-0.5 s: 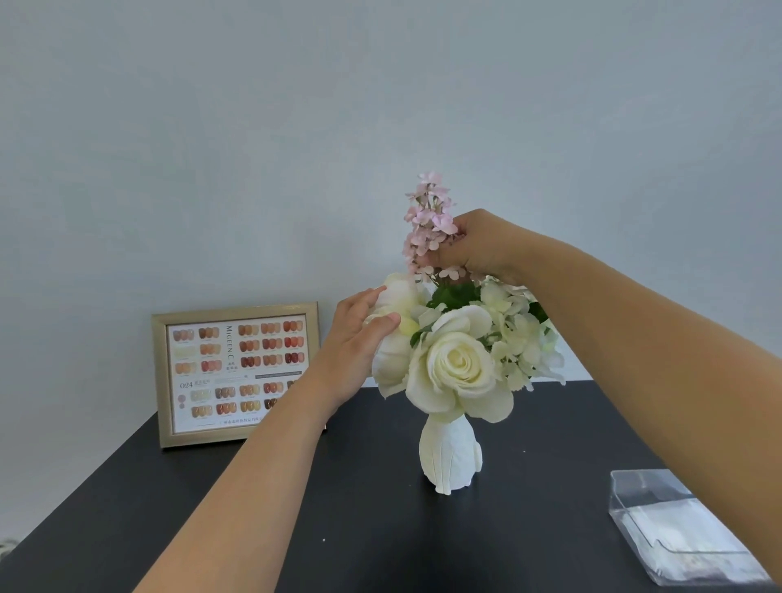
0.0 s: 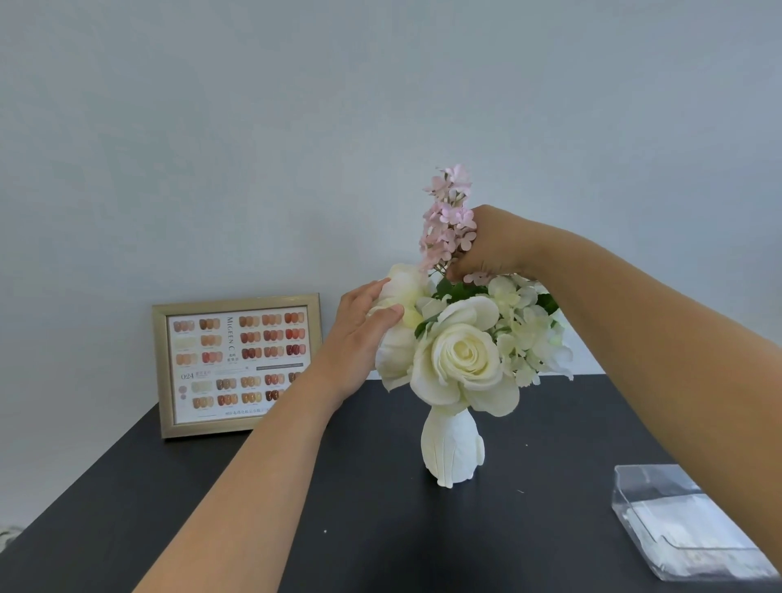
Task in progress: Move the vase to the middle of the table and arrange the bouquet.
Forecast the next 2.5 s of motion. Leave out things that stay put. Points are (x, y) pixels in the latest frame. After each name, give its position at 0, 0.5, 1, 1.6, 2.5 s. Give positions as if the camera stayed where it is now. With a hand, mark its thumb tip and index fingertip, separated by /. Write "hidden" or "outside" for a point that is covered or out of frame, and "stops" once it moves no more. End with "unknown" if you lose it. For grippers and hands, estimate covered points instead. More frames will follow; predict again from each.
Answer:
pink lilac flower stem: (448, 220) (456, 215) (461, 218) (456, 215) (433, 207)
white vase with white flowers: (452, 444) (452, 444) (452, 444) (450, 437) (428, 387)
left hand: (396, 302)/(393, 276) (396, 284)/(389, 257) (389, 401)/(381, 382) (436, 462)/(427, 412) (417, 412)/(407, 375)
right hand: (450, 281)/(454, 264) (437, 269)/(444, 243) (548, 425)/(556, 399) (456, 464)/(469, 422) (435, 413)/(448, 377)

